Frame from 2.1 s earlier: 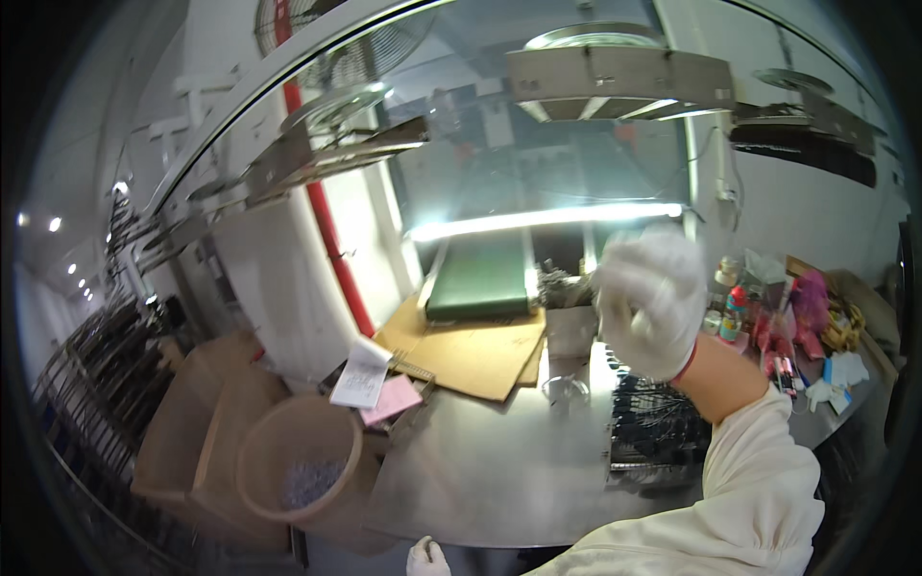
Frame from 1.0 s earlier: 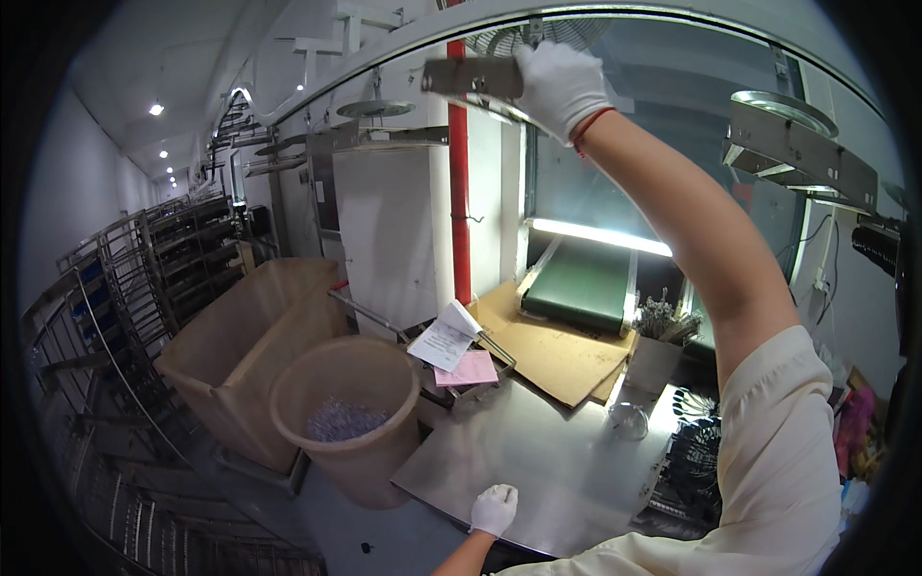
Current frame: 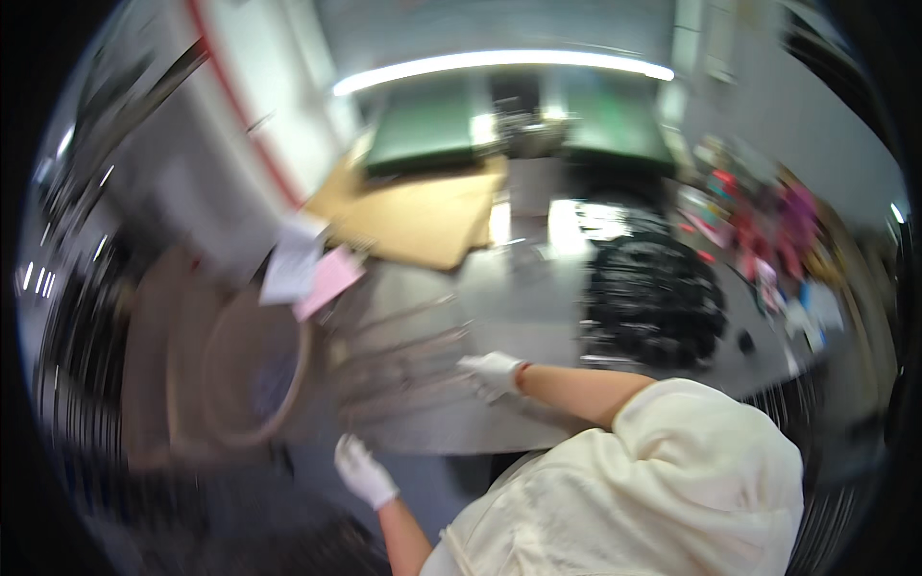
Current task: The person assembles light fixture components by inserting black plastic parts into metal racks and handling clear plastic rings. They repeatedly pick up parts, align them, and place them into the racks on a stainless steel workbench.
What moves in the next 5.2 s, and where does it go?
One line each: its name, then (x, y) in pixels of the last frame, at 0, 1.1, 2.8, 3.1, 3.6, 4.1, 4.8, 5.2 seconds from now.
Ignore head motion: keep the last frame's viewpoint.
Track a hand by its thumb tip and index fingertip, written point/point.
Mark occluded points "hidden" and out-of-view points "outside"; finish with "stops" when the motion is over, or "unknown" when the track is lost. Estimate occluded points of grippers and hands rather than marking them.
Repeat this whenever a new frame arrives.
black spoked wheel of lenses: (654, 300) (652, 281) (606, 269) (592, 272) (584, 275) (578, 279) (575, 283) (574, 336)
metal rack filled with black lenses: (641, 343) (625, 336) (682, 314) stops
left hand: (347, 449)/(341, 442) (554, 352)/(551, 324) (615, 288)/(615, 259) (601, 304)/(599, 275) (610, 311)/(594, 267) (613, 310)/(585, 240) (596, 323)/(575, 236) (543, 412)/(600, 321)
right hand: (458, 363)/(466, 371) (666, 291)/(672, 293) (638, 325)/(650, 273) (641, 325)/(645, 274) (614, 338)/(622, 281) (631, 321)/(638, 268) (603, 322)/(599, 285) (628, 294)/(609, 261)

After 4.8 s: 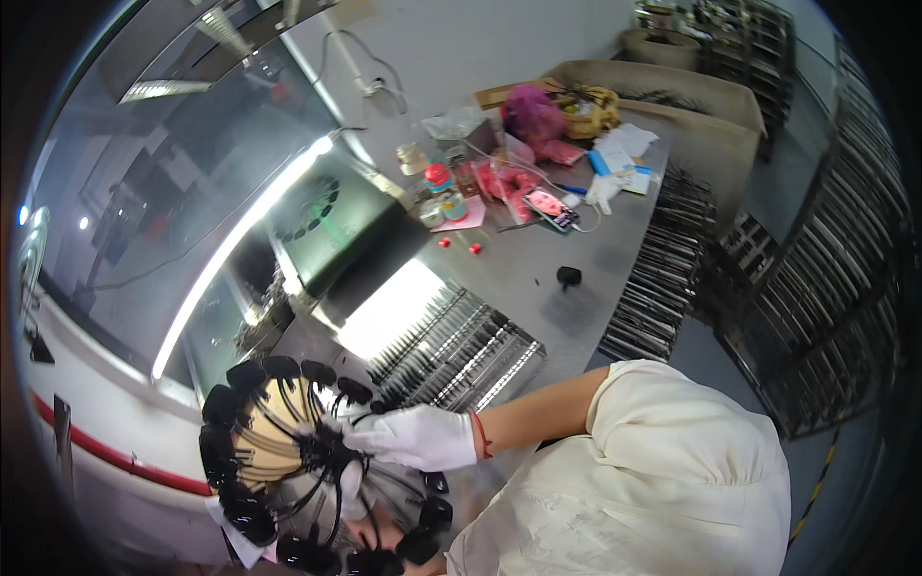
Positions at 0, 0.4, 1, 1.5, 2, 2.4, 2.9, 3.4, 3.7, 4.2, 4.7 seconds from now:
black spoked wheel of lenses: (326, 455) (361, 487) (332, 475) (313, 468) (378, 474) (329, 483) (300, 466) (337, 450) (328, 468) (354, 432) (302, 451)
left hand: (357, 473)/(301, 420) (390, 547)/(353, 474) (388, 515)/(334, 447) (353, 528)/(323, 449) (394, 498)/(365, 433) (327, 458)/(350, 438) (320, 472)/(319, 441) (356, 457)/(308, 406) (363, 481)/(351, 440) (335, 423)/(282, 385) (307, 454)/(263, 403)
right hand: (380, 451)/(351, 432) (394, 399)/(354, 394) (379, 375)/(343, 359) (465, 392)/(455, 401) (395, 386)/(379, 391) (367, 369)/(324, 386) (423, 369)/(407, 382) (404, 400)/(390, 403) (366, 383)/(342, 387) (459, 375)/(443, 373) (570, 284)/(558, 279)

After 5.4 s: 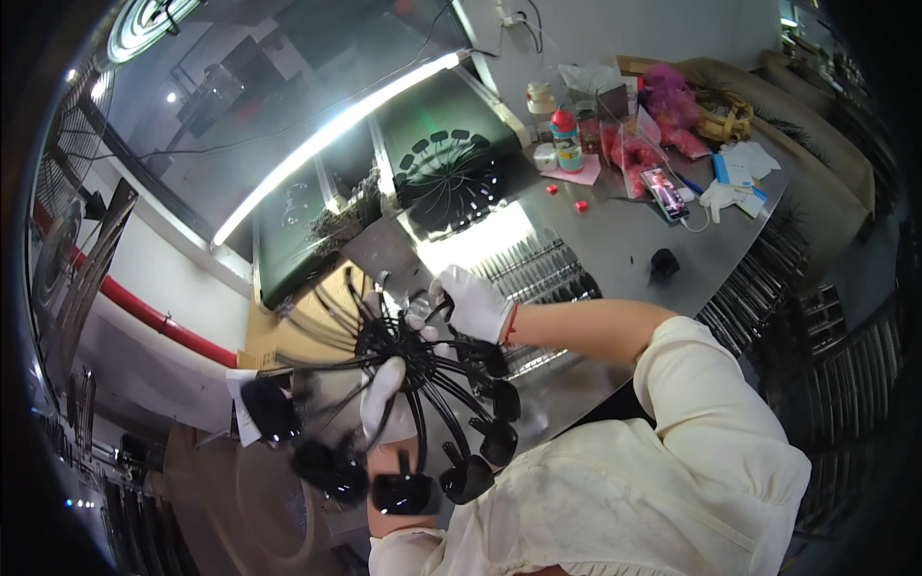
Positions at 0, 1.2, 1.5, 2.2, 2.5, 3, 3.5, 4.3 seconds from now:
black spoked wheel of lenses: (389, 367) (393, 342) (433, 346) (419, 338) (467, 344) (484, 334) (493, 333) hidden
stack of black lenses: hidden (470, 347) (474, 355) (482, 374) (487, 380) (498, 392) (508, 404) (562, 384)
left hand: (388, 371)/(373, 304) (416, 343)/(403, 300) (451, 342)/(427, 301) (456, 331)/(398, 278) (483, 340)/(429, 269) (475, 335)/(488, 273) (475, 333)/(521, 298) (559, 284)/(572, 302)
right hand: (440, 316)/(432, 300) (462, 361)/(454, 344) (452, 373)/(440, 350) (474, 392)/(458, 377) (463, 368)/(453, 374) (491, 369)/(468, 381) (514, 418)/(493, 399) (538, 370)/(534, 363)

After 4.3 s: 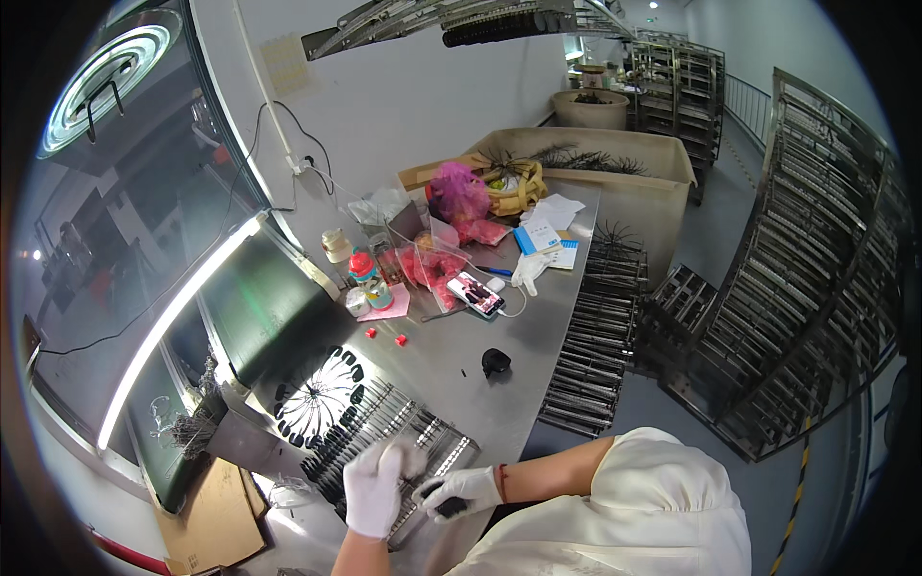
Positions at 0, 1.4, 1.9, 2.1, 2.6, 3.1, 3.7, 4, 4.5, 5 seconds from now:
stack of black lenses: (451, 507) (404, 531) (386, 559) (383, 557) (377, 574) (401, 575) (441, 540) (440, 535) (442, 551) (432, 482)
left hand: (388, 441)/(412, 447) (423, 540)/(438, 531) (387, 550)/(393, 541) (388, 547)/(390, 538) (378, 561)/(386, 553) (392, 558)/(370, 545) (430, 541)/(409, 504) (427, 532)/(413, 501) (455, 550)/(457, 537) (417, 528)/(374, 506)
right hand: (421, 506)/(416, 499) (413, 535)/(383, 512) (393, 546)/(369, 541) (400, 547)/(376, 546) (444, 506)/(407, 493) (440, 501)/(414, 489) (440, 502)/(412, 487) (444, 509)/(410, 489) (450, 565)/(410, 549) (436, 497)/(413, 482)

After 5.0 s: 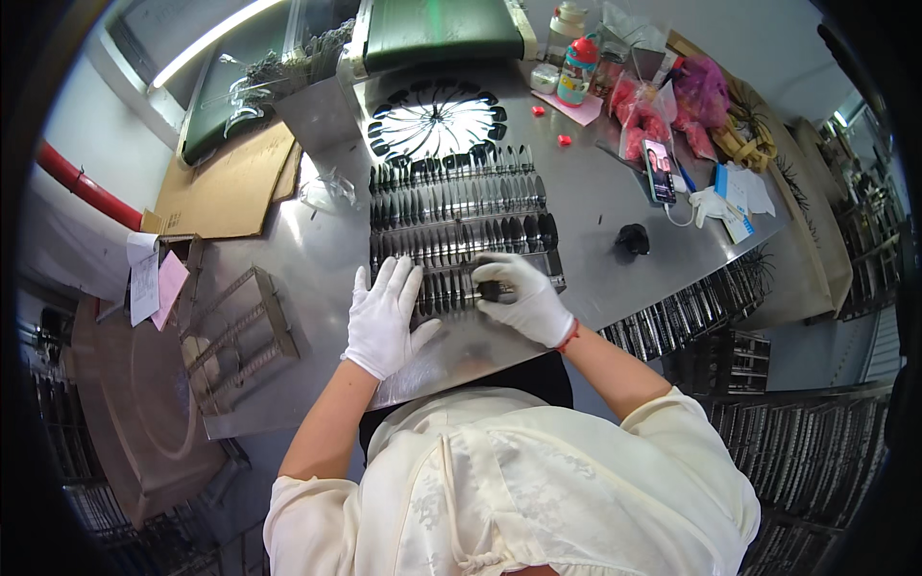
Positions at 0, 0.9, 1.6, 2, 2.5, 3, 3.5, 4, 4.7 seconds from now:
metal rack filled with black lenses: (464, 235) (464, 235) (464, 235) (464, 235) (464, 235) (464, 235) (436, 227) (446, 234) (468, 224)
stack of black lenses: (493, 291) (540, 277) (508, 278) hidden hidden hidden hidden hidden hidden
left hand: (430, 321)/(411, 268) (416, 313)/(402, 263) (478, 320)/(494, 274) (487, 327)/(495, 277) (467, 318)/(475, 263) (491, 323)/(499, 273) (505, 311)/(509, 248) (471, 283)/(460, 217) (377, 194)/(348, 160)
right hand: (480, 308)/(475, 276) (547, 309)/(535, 275) (510, 312)/(500, 291) (530, 304)/(515, 279) (524, 308)/(512, 274) (526, 311)/(522, 265) (526, 287)/(532, 272) (522, 303)/(532, 296) (541, 306)/(549, 299)

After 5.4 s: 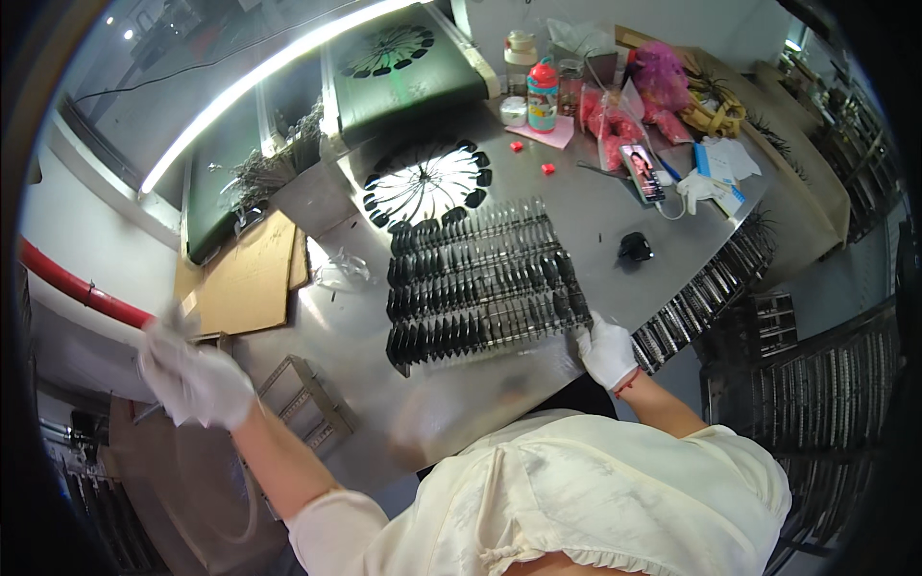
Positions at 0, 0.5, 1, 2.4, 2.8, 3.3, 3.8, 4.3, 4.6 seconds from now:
metal rack filled with black lenses: (484, 285) (490, 282) (497, 274) (465, 289) (458, 298) (455, 300) (454, 295) (439, 302) (416, 284)
thin metal rod: (179, 320) (314, 380) (375, 349) hidden hidden hidden hidden hidden hidden
small red plastic piece: (547, 168) (547, 168) (547, 168) (547, 168) (547, 168) (547, 168) (547, 168) (577, 202) (597, 228)
left hand: (162, 315)/(170, 296) (294, 379)/(311, 378) (304, 339)/(318, 342) (379, 355)/(392, 362) (396, 378)/(391, 363) (398, 378)/(387, 363) (397, 367)/(383, 338) (392, 385)/(383, 366) (361, 373)/(360, 366)
right hand: (580, 329)/(586, 314) (592, 318)/(589, 304) (606, 298)/(604, 291) (554, 332)/(565, 319) (541, 204)/(560, 218) (542, 174)/(542, 176) (553, 228)/(554, 215) (519, 226)/(526, 217) (578, 236)/(576, 226)

